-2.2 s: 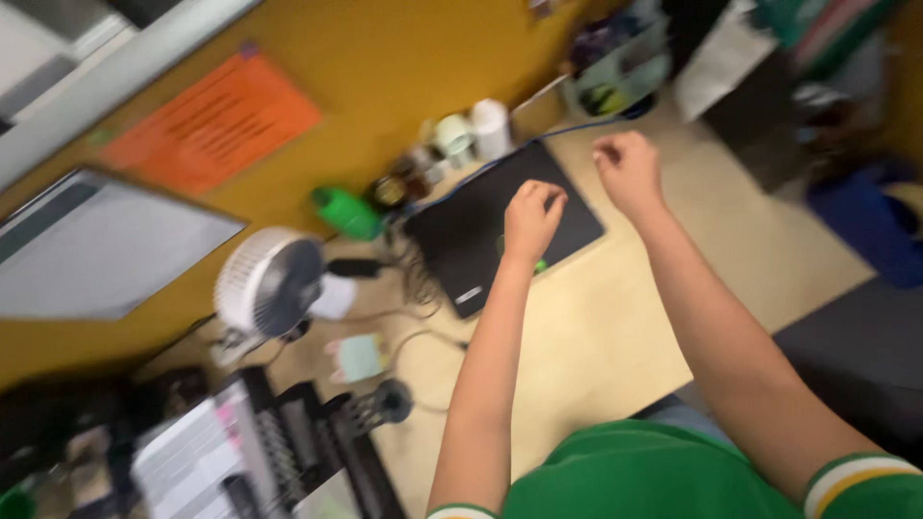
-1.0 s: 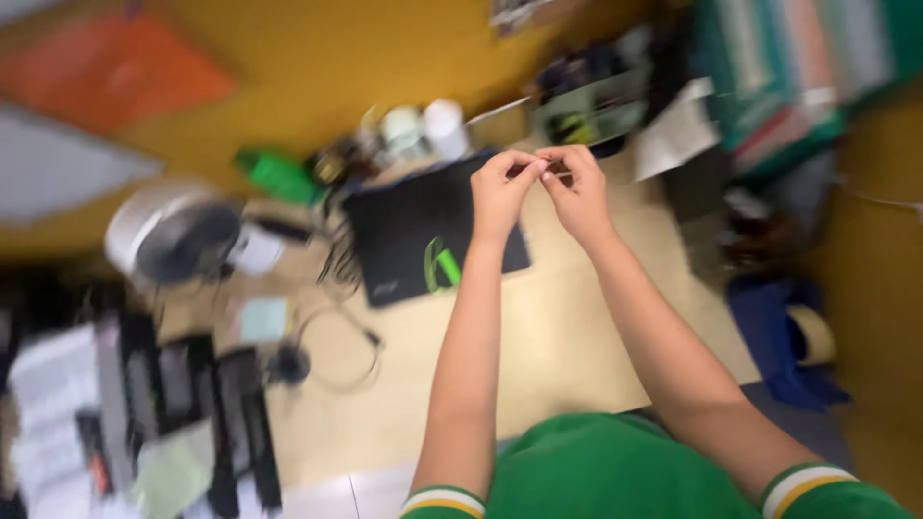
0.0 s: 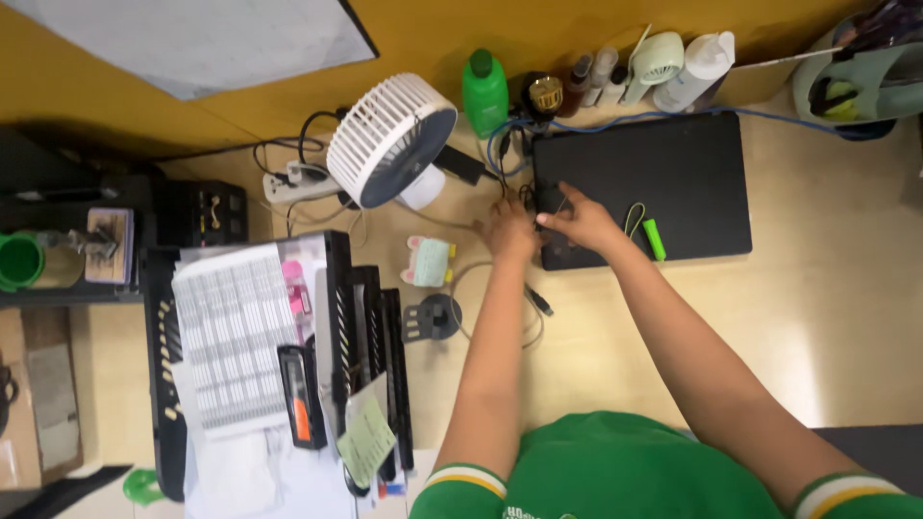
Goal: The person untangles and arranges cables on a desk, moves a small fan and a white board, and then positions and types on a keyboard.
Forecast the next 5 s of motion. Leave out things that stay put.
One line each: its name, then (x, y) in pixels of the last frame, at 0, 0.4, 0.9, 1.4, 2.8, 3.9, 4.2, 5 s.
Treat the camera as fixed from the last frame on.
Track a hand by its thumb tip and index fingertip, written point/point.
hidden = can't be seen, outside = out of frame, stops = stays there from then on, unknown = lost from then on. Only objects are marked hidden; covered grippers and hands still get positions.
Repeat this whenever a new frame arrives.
black charger cable with adapter: (516, 196) (519, 188) (498, 192) (499, 179) (491, 183) (500, 178) (503, 194) (488, 200)
left hand: (543, 241)/(511, 190) (522, 204)/(513, 196) (500, 189)/(505, 187) (509, 198)/(509, 172) (495, 170)/(495, 185) (493, 177)/(491, 183) (499, 172)/(496, 185) (475, 181)/(482, 183)
right hand: (540, 219)/(565, 182) (538, 201)/(562, 165) (517, 187)/(511, 169) (515, 156)/(516, 152) (565, 166)/(562, 176) (524, 200)/(529, 208) (544, 191)/(541, 191) (577, 163)/(578, 137)

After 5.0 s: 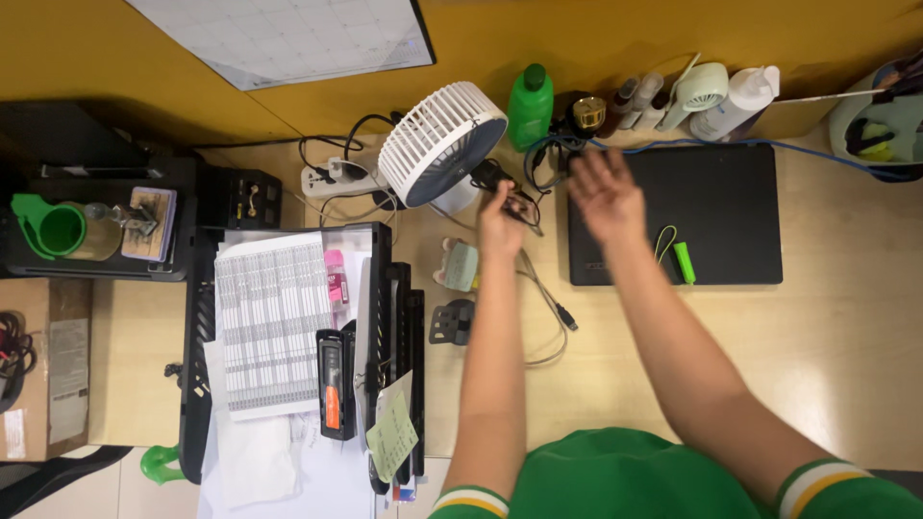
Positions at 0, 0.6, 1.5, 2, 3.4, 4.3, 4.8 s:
black charger cable with adapter: (519, 203) (531, 207) (543, 192) (533, 209) (550, 196) (525, 208) (529, 190)
left hand: (501, 185)/(508, 187) (520, 183)/(525, 185) (536, 190)/(539, 189) (523, 185)/(530, 194) (541, 205)/(545, 209) (506, 182)/(519, 192) (520, 186)/(512, 184)
right hand: (606, 176)/(609, 150) (561, 186)/(557, 183) (572, 179)/(570, 163) (553, 223)/(556, 218) (559, 193)/(563, 182) (550, 229)/(548, 216) (548, 233)/(537, 222)

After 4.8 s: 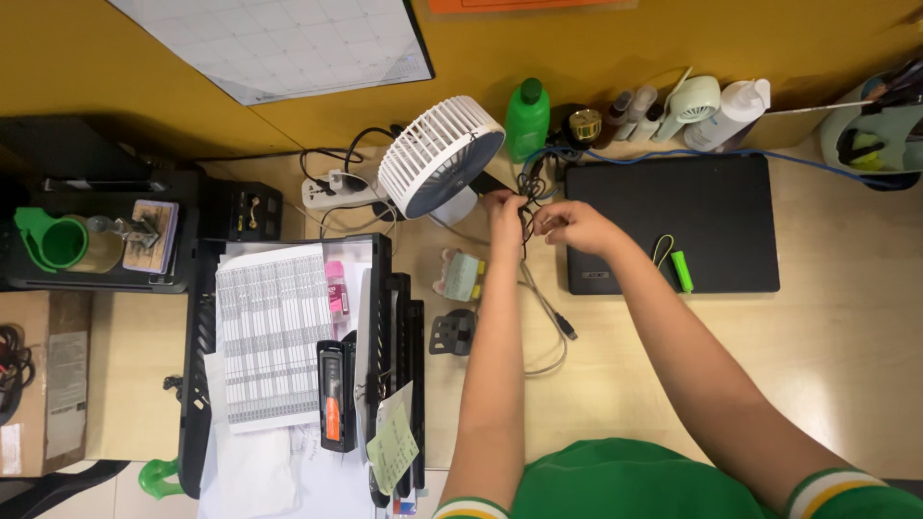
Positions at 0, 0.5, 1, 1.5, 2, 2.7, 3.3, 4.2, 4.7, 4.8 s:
black charger cable with adapter: (528, 199) (544, 210) (523, 219) (526, 211) (553, 216) (516, 203) (531, 209) (488, 190) hidden hidden
white desk fan: (441, 159) (441, 159) (441, 159) (441, 159) (441, 159) (441, 159) (441, 159) (429, 153) (461, 162) (465, 166)
left hand: (519, 195)/(511, 193) (548, 214)/(539, 213) (507, 200)/(505, 195) (535, 204)/(525, 205) (543, 212)/(536, 217) (521, 223)/(520, 201) (557, 238)/(536, 205) (477, 205)/(464, 193) (491, 213)/(469, 201) (489, 212)/(467, 200)
right hand: (548, 241)/(537, 230) (560, 212)/(557, 213) (555, 232)/(550, 225) (550, 211)/(542, 208) (551, 199)/(545, 200) (556, 223)/(548, 209) (594, 259)/(586, 241) (503, 227)/(500, 185) (484, 211)/(486, 183) (488, 213)/(488, 188)

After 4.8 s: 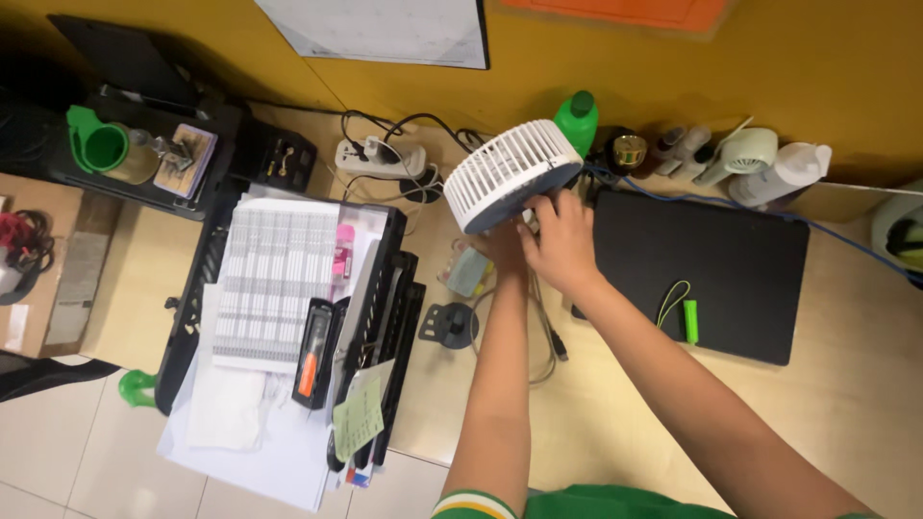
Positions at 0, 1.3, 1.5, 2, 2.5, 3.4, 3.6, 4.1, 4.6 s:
white desk fan: (512, 177) (510, 231) (510, 231) (510, 231) (510, 231) (488, 192) (495, 195) stops
black stacked tray with papers: (291, 336) (322, 310) (307, 306) (299, 315) (291, 310) stops
grey USB cable: (544, 336) (544, 336) (544, 336) (544, 336) (544, 336) (544, 336) (544, 336) (510, 363) (533, 387)
left hand: (522, 225)/(504, 208) (366, 383)/(356, 357) (364, 371)/(362, 346) (374, 372)/(363, 343) (446, 393)/(434, 376) (483, 250)/(472, 221) (501, 300)/(504, 278) (492, 345)/(491, 338) (500, 331)/(497, 324)
right hand: (522, 227)/(529, 203) (372, 387)/(352, 373) (368, 390)/(351, 368) (369, 388)/(352, 359) (466, 382)/(448, 363) (510, 252)/(541, 203) (534, 290)/(539, 264) (528, 361)/(531, 342) (542, 333)/(548, 319)

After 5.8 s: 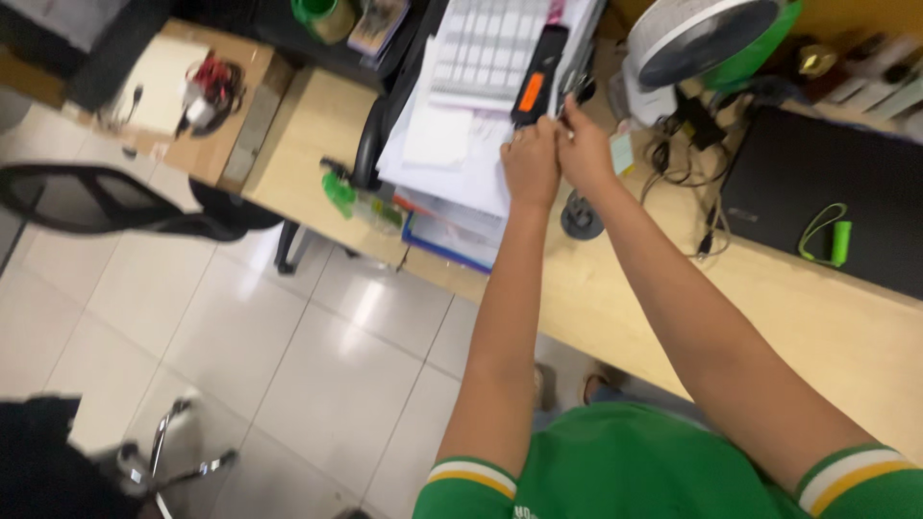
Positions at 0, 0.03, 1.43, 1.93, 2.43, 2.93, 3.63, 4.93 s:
white desk fan: (701, 40) (701, 40) (724, 43) (703, 37) stops
flat cream-white board: (162, 84) (162, 84) (162, 84) (162, 84) (162, 84) (162, 84) (162, 84) (184, 84)
left hand: (552, 133)/(550, 135) (553, 133)/(551, 134) (707, 91)/(683, 14) (674, 75)/(660, 18) (574, 125)/(576, 102) (391, 210)/(378, 200) (229, 208)/(222, 200) (245, 132)/(255, 131)
right hand: (557, 126)/(568, 95) (557, 125)/(567, 94) (723, 100)/(766, 21) (705, 94)/(748, 8) (597, 153)/(595, 99) (422, 216)/(399, 192) (238, 180)/(219, 158) (227, 92)/(254, 88)

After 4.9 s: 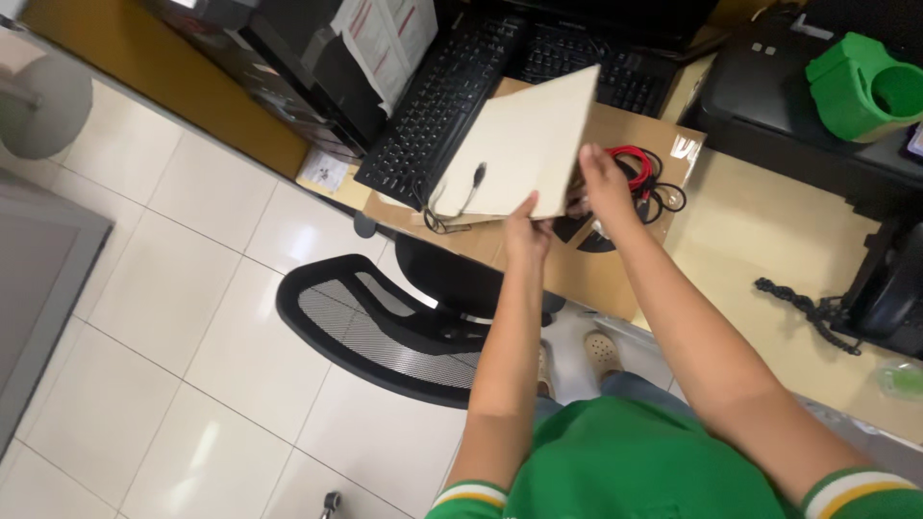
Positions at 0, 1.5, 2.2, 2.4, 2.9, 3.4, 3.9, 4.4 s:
flat cream-white board: (522, 148) outside outside outside outside hidden hidden hidden
left hand: (534, 195)/(532, 188) (823, 261)/(810, 219) outside outside outside outside outside outside
right hand: (577, 160)/(591, 149) (906, 264)/(921, 235) outside outside outside outside outside outside

